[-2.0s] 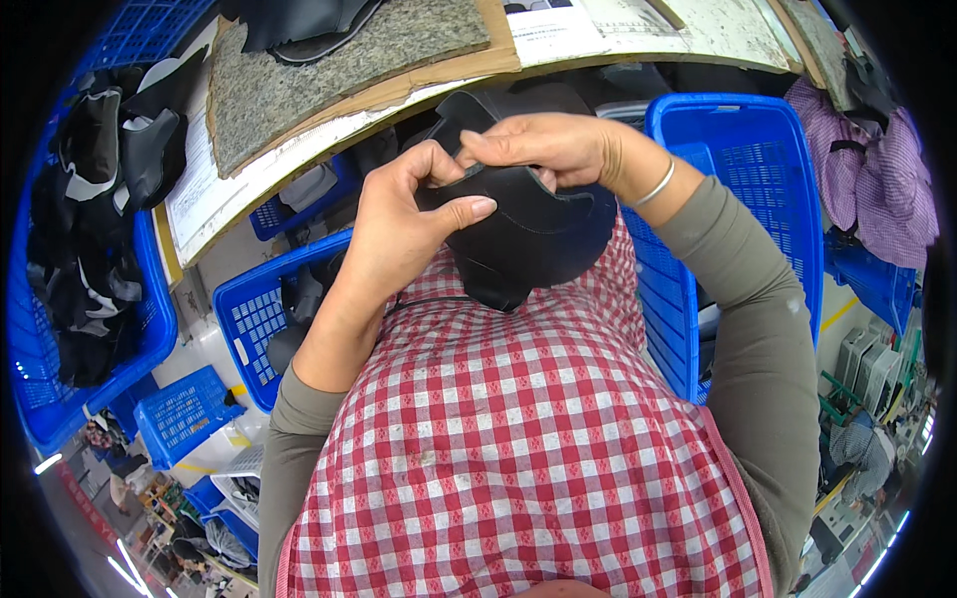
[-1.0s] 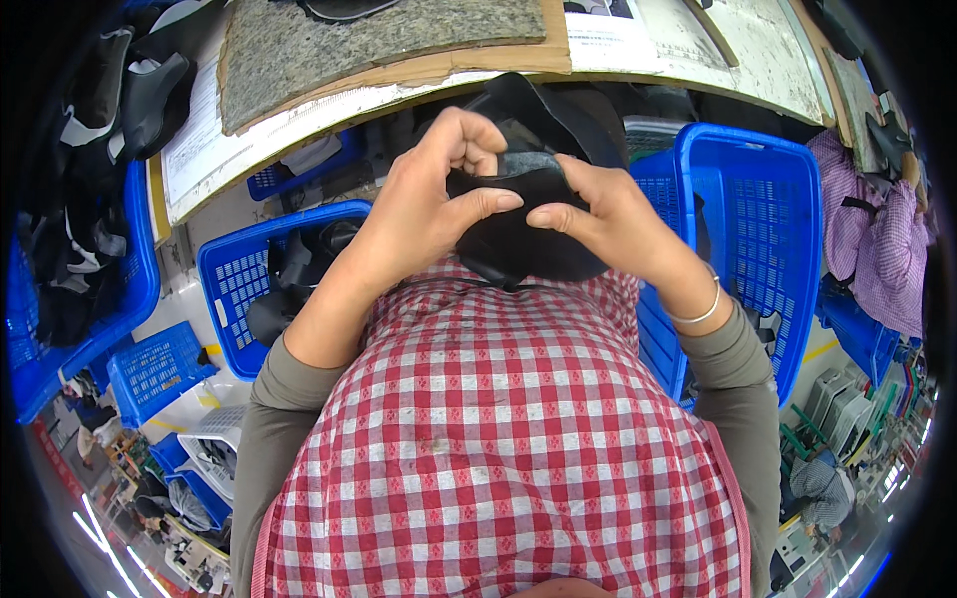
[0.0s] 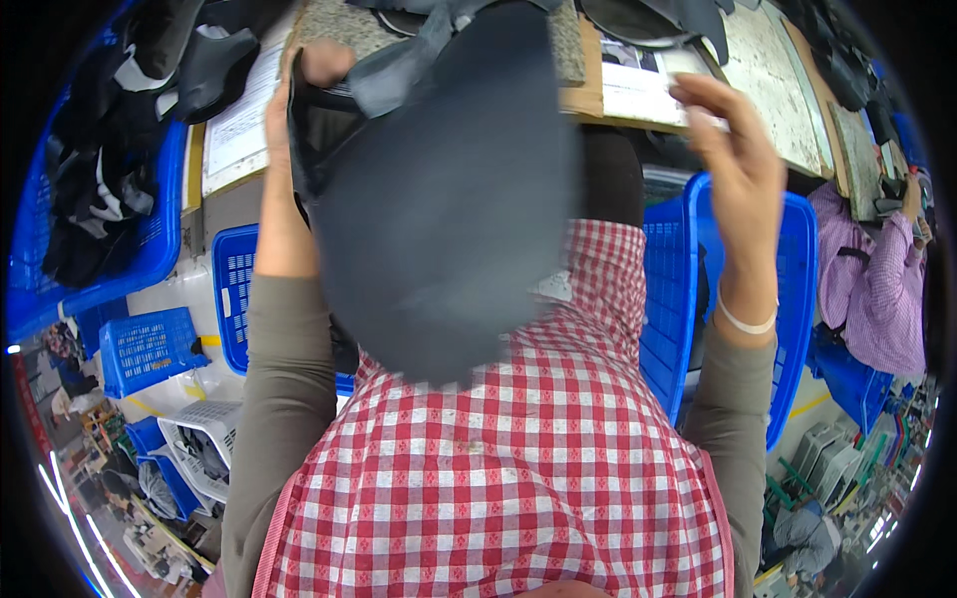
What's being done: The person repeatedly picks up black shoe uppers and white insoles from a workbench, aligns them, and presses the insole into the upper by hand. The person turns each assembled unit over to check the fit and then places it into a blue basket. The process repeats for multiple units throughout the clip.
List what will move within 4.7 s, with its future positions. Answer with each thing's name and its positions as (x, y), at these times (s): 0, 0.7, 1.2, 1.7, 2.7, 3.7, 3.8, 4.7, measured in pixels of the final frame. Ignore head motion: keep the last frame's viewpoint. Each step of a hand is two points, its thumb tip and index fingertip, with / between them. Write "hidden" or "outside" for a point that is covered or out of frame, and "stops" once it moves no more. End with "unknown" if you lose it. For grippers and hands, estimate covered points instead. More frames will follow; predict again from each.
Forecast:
black shoe upper with pale lining: (434, 194) (480, 231) (480, 178) (500, 169) (523, 166) (483, 188) (486, 193) (515, 192)
left hand: (304, 63)/(328, 71) (471, 172)/(460, 179) (406, 219)/(439, 186) (464, 215)/(475, 200) (573, 208)/(562, 200) (465, 243)/(472, 215) (454, 251)/(465, 226) (506, 231)/(521, 216)
right hand: (679, 113)/(665, 81) (537, 227)/(539, 191) (564, 206)/(541, 180) (596, 249)/(592, 233) (603, 216)/(622, 246) (586, 286)/(592, 269) (589, 305)/(597, 278) (609, 229)/(617, 208)

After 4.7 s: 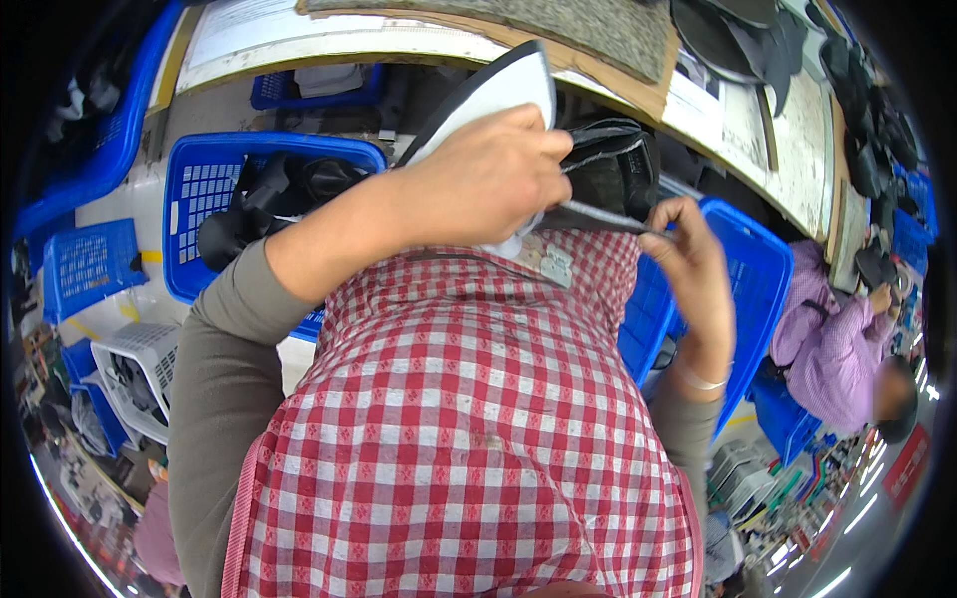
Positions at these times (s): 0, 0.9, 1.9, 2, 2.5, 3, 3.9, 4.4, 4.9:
black shoe upper with pale lining: (553, 164) (569, 185) (540, 192) (539, 191) (537, 190) (540, 193) (545, 188) (538, 182) (537, 179)
left hand: (536, 205)/(556, 193) (532, 164)/(555, 151) (536, 159)/(544, 155) (531, 162)/(542, 156) (529, 167)/(541, 159) (534, 176)/(544, 165) (542, 195)/(550, 188) (524, 180)/(526, 180) (558, 137)/(570, 141)
right hand: (636, 232)/(652, 214) (553, 175)/(550, 158) (566, 193)/(579, 173) (565, 192)/(583, 170) (559, 190)/(579, 166) (552, 191)/(572, 166) (564, 195)/(587, 155) (577, 178)/(599, 166) (580, 173)/(601, 169)

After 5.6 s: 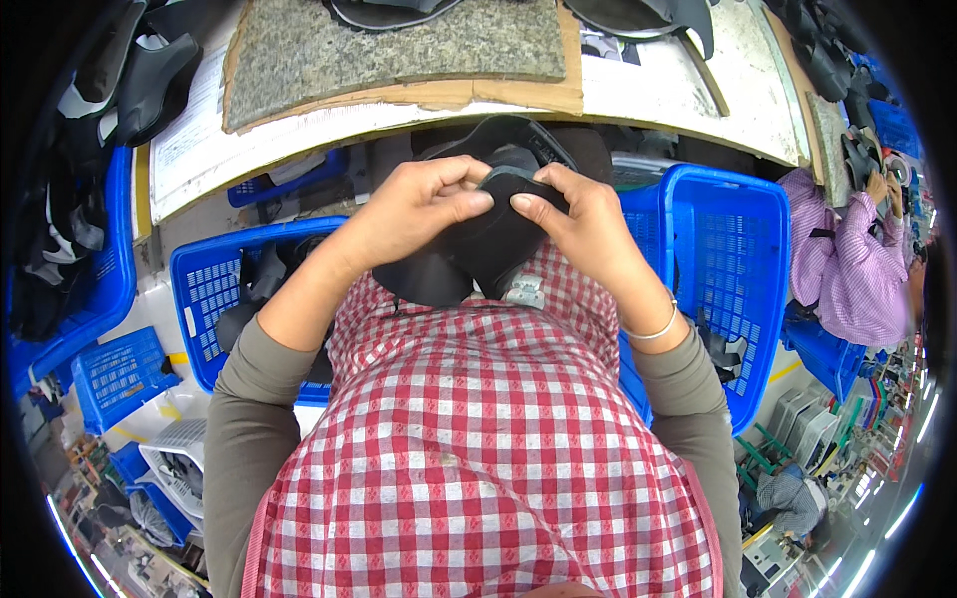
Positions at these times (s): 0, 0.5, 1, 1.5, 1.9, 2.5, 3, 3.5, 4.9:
black shoe upper with pale lining: (481, 221) (458, 228) (458, 225) (470, 249) (492, 228) (483, 219) (430, 13) (199, 36) outside
black shoe upper with pale lining: (392, 12) (392, 12) (392, 12) (392, 12) (392, 12) (392, 12) (392, 12) (392, 12) outside
left hand: (488, 196)/(496, 193) (506, 181)/(504, 183) (489, 177)/(498, 185) (500, 198)/(497, 183) (493, 221)/(477, 215) (475, 228)/(476, 210) (338, 64)/outside (146, 109)/(132, 55) (433, 91)/(449, 56)
right hand: (513, 203)/(530, 191) (491, 214)/(518, 192) (489, 213)/(509, 189) (504, 204)/(517, 189) (523, 200)/(540, 187) (531, 207)/(546, 197) (545, 120)/(551, 74) (520, 100)/(475, 82) (536, 77)/(556, 15)

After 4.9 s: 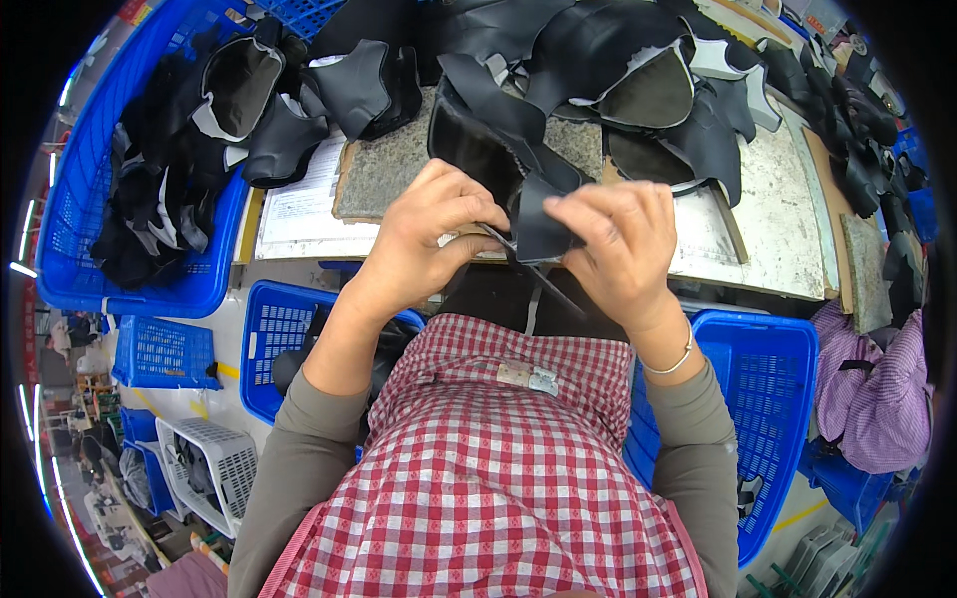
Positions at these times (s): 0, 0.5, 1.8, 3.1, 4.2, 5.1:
black shoe upper with pale lining: (501, 157) (497, 170) (510, 186) (588, 156) (509, 258) (542, 336)
left hand: (484, 246)/(495, 226) (464, 258)/(483, 242) (450, 250)/(479, 233) (539, 209)/(581, 150) (317, 176)/(332, 172) (489, 334)/(508, 306)
right hand: (555, 246)/(563, 205) (543, 282)/(551, 256) (553, 241)/(544, 226) (586, 150)/(583, 141) (558, 308)/(574, 292) (556, 381)/(551, 370)

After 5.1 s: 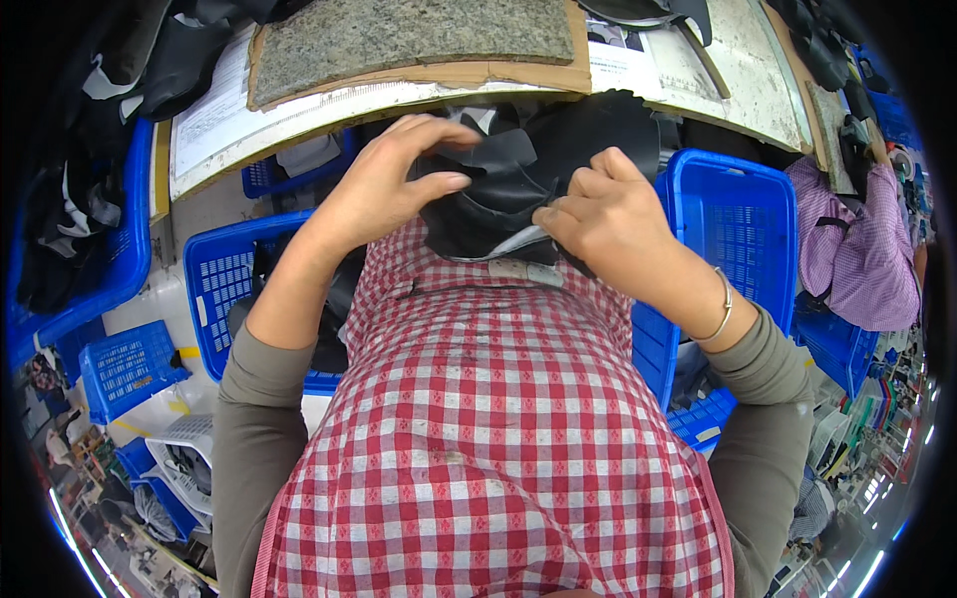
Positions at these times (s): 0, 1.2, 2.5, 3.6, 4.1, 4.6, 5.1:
black shoe upper with pale lining: (531, 179) (519, 203) (517, 196) (520, 198) (469, 233) (505, 228) (504, 219)
left hand: (464, 189)/(483, 149) (489, 224)/(512, 209) (488, 211)/(507, 202) (494, 220)/(502, 212) (455, 178)/(455, 173) (473, 154)/(481, 151) (462, 160)/(490, 155)
right hand: (561, 228)/(552, 216) (517, 231)/(545, 210) (512, 236)/(547, 213) (515, 230)/(534, 217) (470, 206)/(501, 195) (542, 215)/(529, 197) (515, 226)/(515, 191)

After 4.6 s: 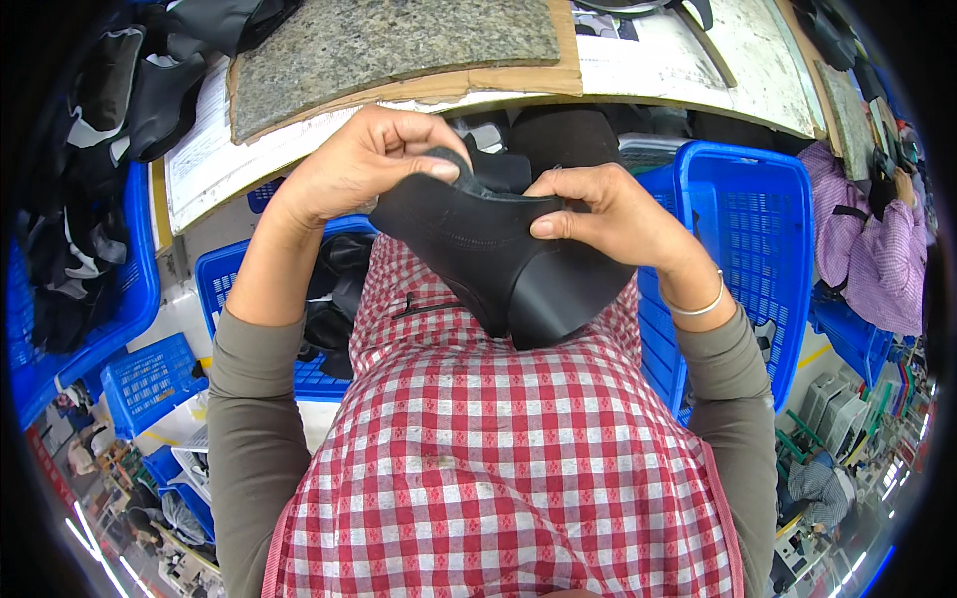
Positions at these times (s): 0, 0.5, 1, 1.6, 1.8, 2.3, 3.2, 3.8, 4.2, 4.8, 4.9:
black shoe upper with pale lining: (493, 247) (491, 239) (493, 237) (497, 237) (491, 235) (488, 242) (504, 237) (318, 273) (423, 226) (457, 204) (462, 202)
left hand: (453, 176)/(463, 169) (443, 182)/(472, 173) (447, 179)/(475, 178) (454, 210)/(460, 177) (451, 217)/(448, 182) (456, 217)/(442, 185) (456, 207)/(449, 194) (261, 94)/(274, 138) (375, 220)/(390, 156) (366, 222)/(354, 187) (395, 271)/(375, 212)
right hand: (531, 231)/(517, 211) (501, 245)/(502, 207) (497, 228)/(506, 201) (504, 228)/(512, 196) (481, 234)/(487, 184) (474, 227)/(490, 186) (521, 230)/(530, 201) (508, 139)/(498, 69) (552, 191)/(530, 155) (536, 188)/(530, 160) (539, 165)/(534, 139)

